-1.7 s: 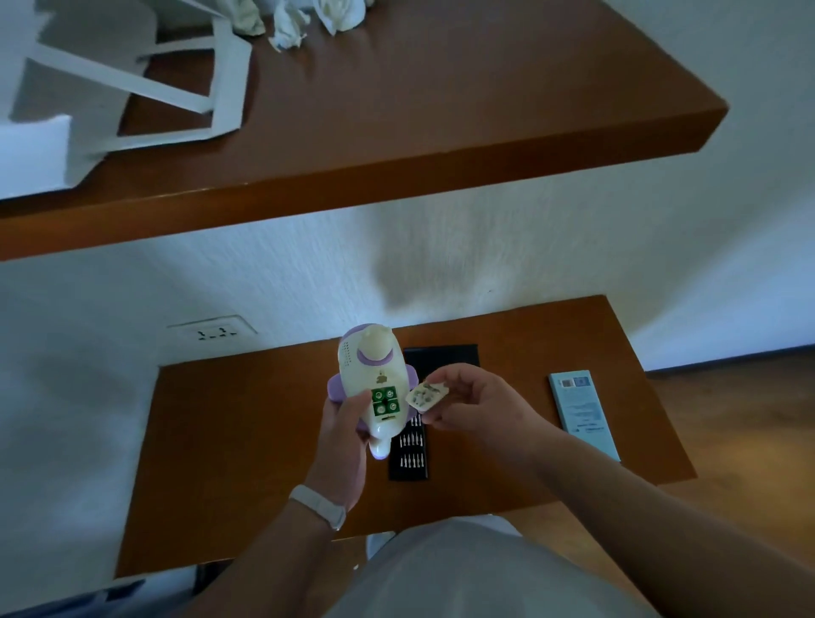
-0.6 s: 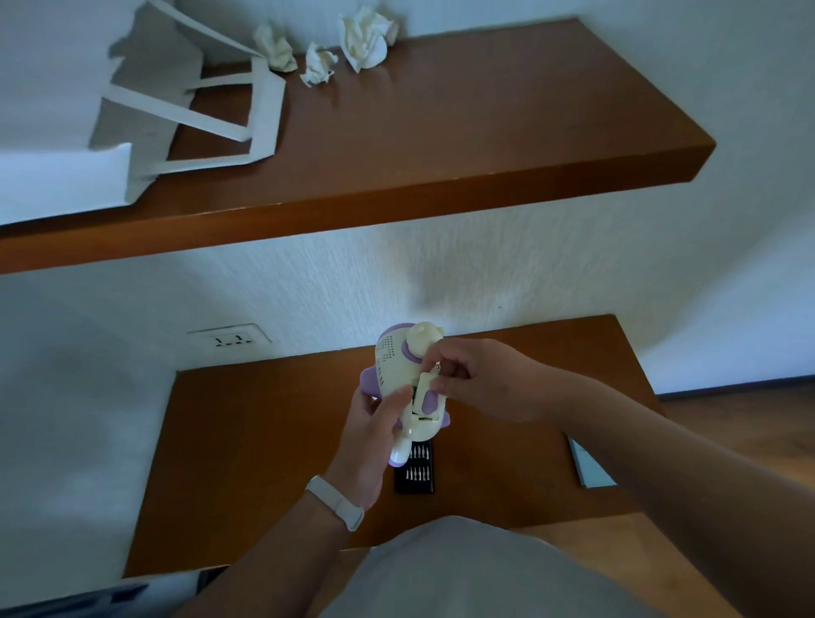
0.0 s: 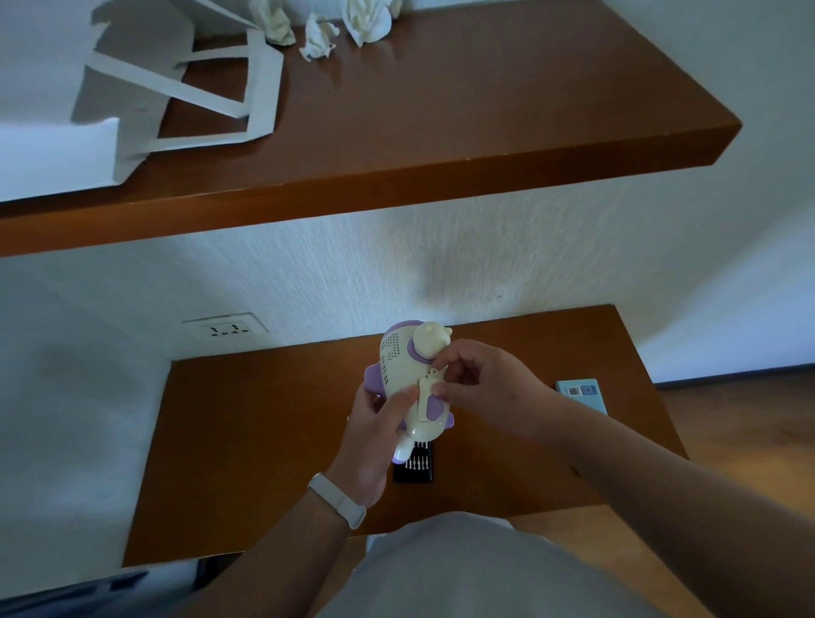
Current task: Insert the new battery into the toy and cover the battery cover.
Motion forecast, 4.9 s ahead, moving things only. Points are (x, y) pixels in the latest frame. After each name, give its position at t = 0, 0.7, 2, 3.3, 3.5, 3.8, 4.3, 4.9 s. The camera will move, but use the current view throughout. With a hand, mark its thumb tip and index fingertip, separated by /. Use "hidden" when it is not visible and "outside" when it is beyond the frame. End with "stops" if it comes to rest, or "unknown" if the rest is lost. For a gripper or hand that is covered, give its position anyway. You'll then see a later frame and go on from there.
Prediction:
white and purple toy bubble gun: (411, 378) (412, 354) (410, 351) (401, 360) (399, 361) (386, 365) (290, 419) (253, 434)
white battery cover with purple fin: (433, 400) (424, 383) (424, 383) (413, 392) (409, 392) (394, 395) (306, 437) (267, 450)
left hand: (417, 387)/(407, 370) (419, 366)/(404, 343) (425, 363)/(413, 335) (413, 371)/(416, 346) (412, 372)/(412, 348) (395, 380)/(390, 355) (298, 425)/(298, 401) (265, 436)/(266, 415)
right hand: (431, 387)/(434, 372) (429, 370)/(443, 334) (427, 365)/(431, 331) (413, 377)/(421, 341) (410, 377)/(418, 343) (396, 379)/(406, 348) (373, 411)/(370, 405) (381, 364)/(383, 357)

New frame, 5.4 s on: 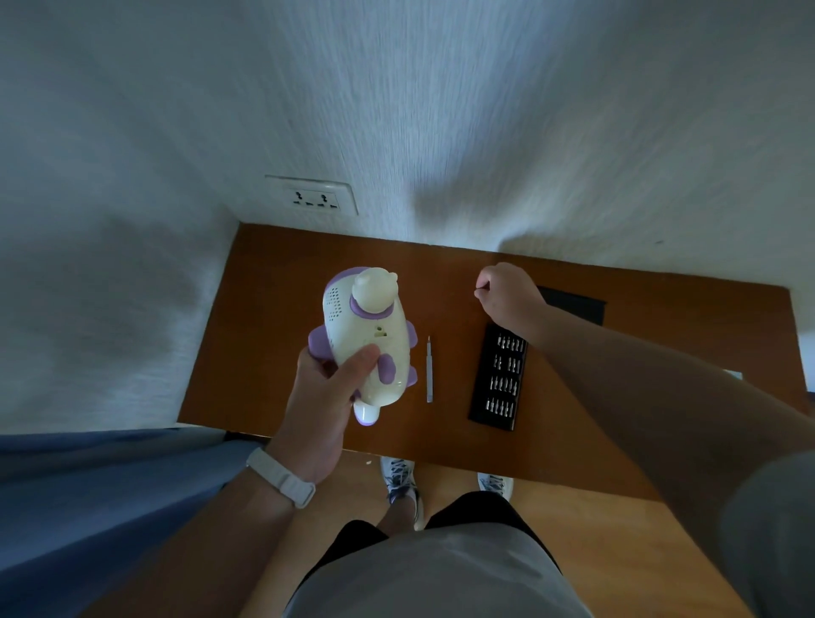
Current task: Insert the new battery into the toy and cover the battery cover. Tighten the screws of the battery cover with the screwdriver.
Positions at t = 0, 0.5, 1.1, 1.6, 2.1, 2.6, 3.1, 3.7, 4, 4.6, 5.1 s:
white battery cover with purple fin: (385, 361) (384, 361) (385, 363) (377, 364) stops
silver screwdriver: (429, 371) (429, 371) (429, 371) (429, 371) (429, 371) (429, 371) (435, 363) (557, 336) (639, 318) (716, 344) (684, 353)
tiny metal screw: hidden hidden hidden hidden hidden hidden hidden hidden hidden (760, 314) (734, 322)
left hand: (383, 347)/(382, 314) (381, 349)/(378, 314) (388, 354)/(378, 315) (372, 354)/(367, 325) (355, 349)/(360, 334) (404, 419)/(410, 423) (432, 373)/(427, 379) (538, 363)/(547, 372) (591, 345)/(620, 348) (697, 343)/(659, 341) (657, 347)/(633, 349)
right hand: (481, 287)/(481, 288) (483, 286)/(482, 285) (491, 291)/(484, 284) (485, 287)/(484, 292) (477, 297)/(473, 303) (488, 342)/(483, 340) (540, 372)/(537, 365) (635, 325)/(650, 318) (729, 295)/(747, 287) (798, 315)/(762, 310) (774, 322)/(724, 318)

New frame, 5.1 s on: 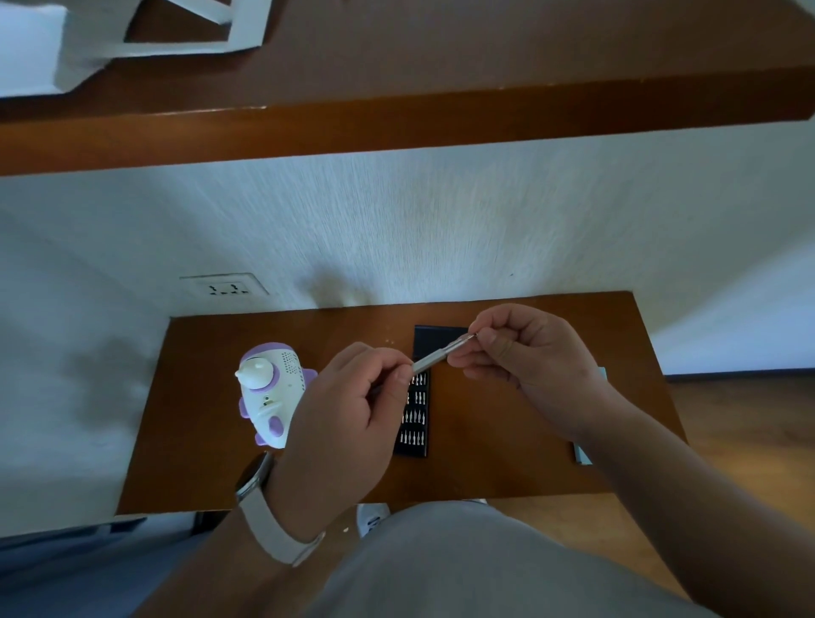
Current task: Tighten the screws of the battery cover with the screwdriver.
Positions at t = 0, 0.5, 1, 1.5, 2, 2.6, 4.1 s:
white battery cover with purple fin: (274, 420) (274, 420) (274, 420) (274, 420) (274, 420) (274, 420) (297, 419)
silver screwdriver: (425, 363) (427, 365) (434, 374) (447, 386) (448, 393) (395, 369) (274, 398)
tiny metal screw: (475, 335) (474, 338) (477, 346) (480, 350) (465, 341) (404, 308) (287, 358)
left hand: (406, 363)/(409, 367) (413, 361)/(412, 364) (405, 367)/(427, 376) (428, 388)/(452, 395) (443, 397)/(461, 383) (391, 373)/(414, 366) (273, 403)/(271, 384)
right hand: (485, 331)/(465, 334) (478, 333)/(464, 336) (483, 339)/(471, 342) (486, 348)/(470, 347) (466, 357)/(448, 355) (396, 367)/(380, 360) (286, 388)/(266, 394)

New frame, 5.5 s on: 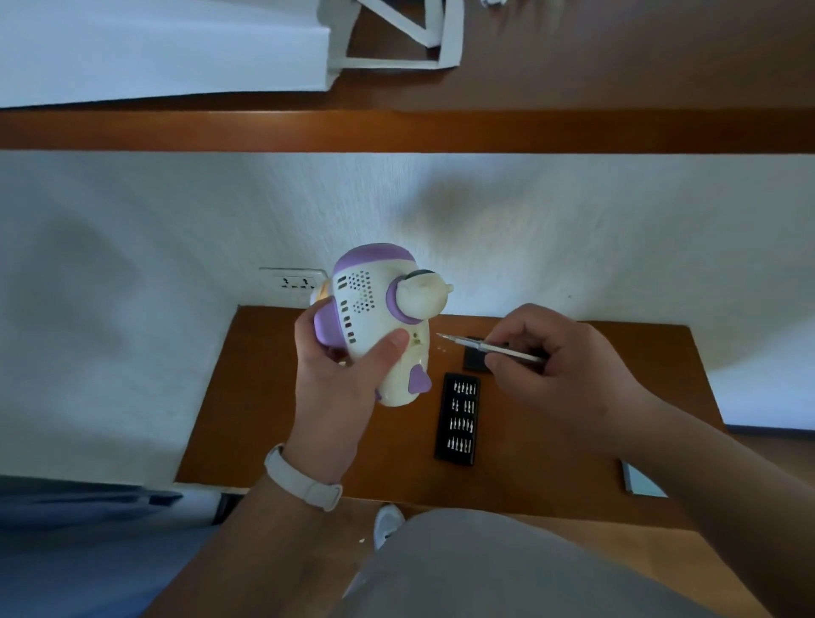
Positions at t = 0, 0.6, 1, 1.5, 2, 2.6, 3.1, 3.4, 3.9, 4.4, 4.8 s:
white and purple toy bubble gun: (379, 319) (399, 311) (401, 316) (402, 323) (414, 326) (443, 326) (476, 320) (477, 322) (481, 312) stops
white battery cover with purple fin: (416, 367) (439, 366) (441, 371) (440, 381) (452, 384) (477, 386) (505, 379) (505, 380) (508, 370) stops
silver screwdriver: (494, 349) (509, 344) (509, 350) (505, 360) (515, 361) (546, 363) (566, 362) (575, 358) (571, 350) stops
tiny metal screw: (438, 334) (449, 335) (449, 340) (447, 351) (459, 354) (487, 356) hidden hidden hidden hidden hidden
left hand: (403, 338)/(343, 296) (427, 332)/(357, 284) (436, 338)/(361, 288) (436, 348)/(361, 291) (451, 355)/(375, 296) (480, 356)/(407, 294) (508, 351)/(439, 290) (508, 351)/(440, 290) (510, 339)/(446, 283) stops
right hand: (488, 358)/(489, 357) (500, 349)/(490, 351) (499, 353)/(488, 359) (495, 359)/(488, 367) (502, 369)/(508, 359) (526, 357)/(524, 363) (555, 365)/(556, 361) (558, 355)/(559, 361) (557, 354)/(559, 350) (555, 349)/(558, 337) (551, 344)/(547, 343)

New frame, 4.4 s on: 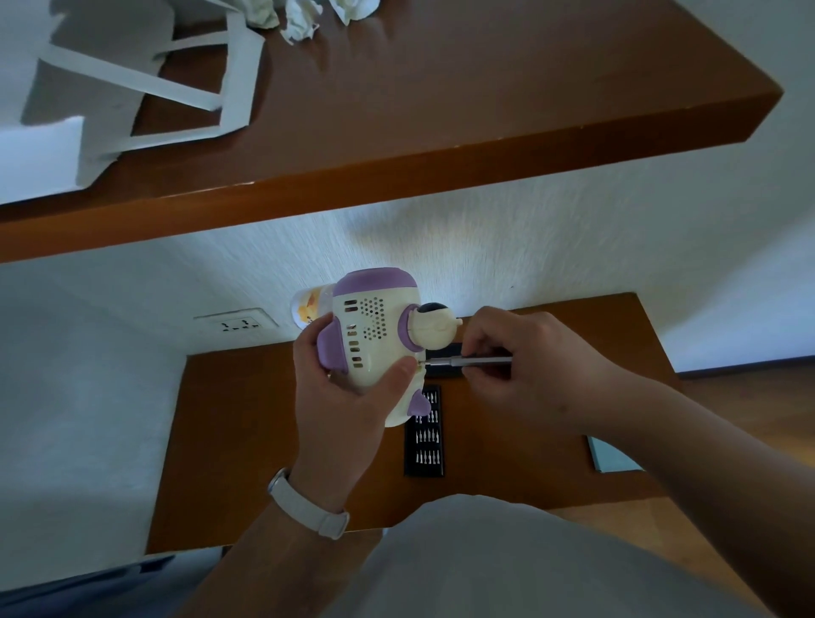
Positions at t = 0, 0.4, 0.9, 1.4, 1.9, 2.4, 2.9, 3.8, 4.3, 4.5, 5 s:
right hand: (466, 367)/(464, 357) (457, 366)/(456, 363) (457, 365)/(470, 372) (460, 366)/(475, 374) (468, 367)/(474, 371) (468, 370)/(468, 365) (447, 363)/(466, 368) (460, 371)/(460, 363) (456, 370)/(463, 372) (470, 371)/(474, 367) (460, 376)/(470, 371)

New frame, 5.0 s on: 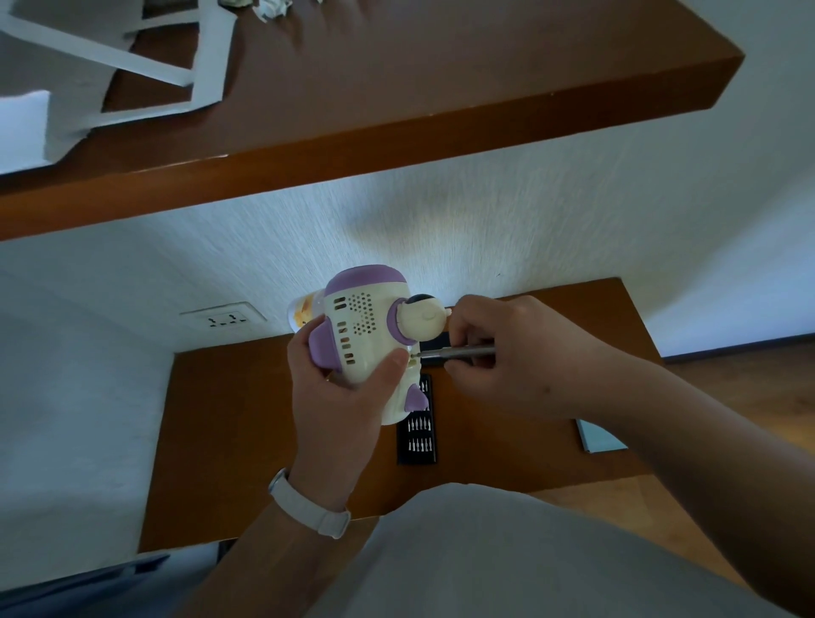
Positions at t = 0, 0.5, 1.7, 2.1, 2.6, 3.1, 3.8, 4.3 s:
white and purple toy bubble gun: (368, 339) (356, 334) (351, 351) (349, 350) (334, 352) (302, 367) (261, 409) (256, 415)
white battery cover with purple fin: (414, 387) (404, 381) (398, 397) (399, 395) (384, 395) (352, 407) (301, 439) (297, 436)
silver screwdriver: (467, 352) (458, 348) (451, 356) (451, 356) (436, 358) (400, 372) (376, 417) (397, 440)
left hand: (401, 356)/(331, 316) (394, 351)/(324, 311) (391, 364)/(322, 324) (389, 365)/(325, 326) (373, 366)/(312, 331) (345, 374)/(286, 347) (300, 411)/(256, 395) (296, 413)/(257, 400)
right hand: (447, 357)/(456, 352) (434, 345)/(449, 358) (435, 360)/(445, 366) (440, 363)/(442, 357) (418, 366)/(424, 357) (379, 365)/(399, 378) (370, 411)/(369, 434) (391, 432)/(392, 449)

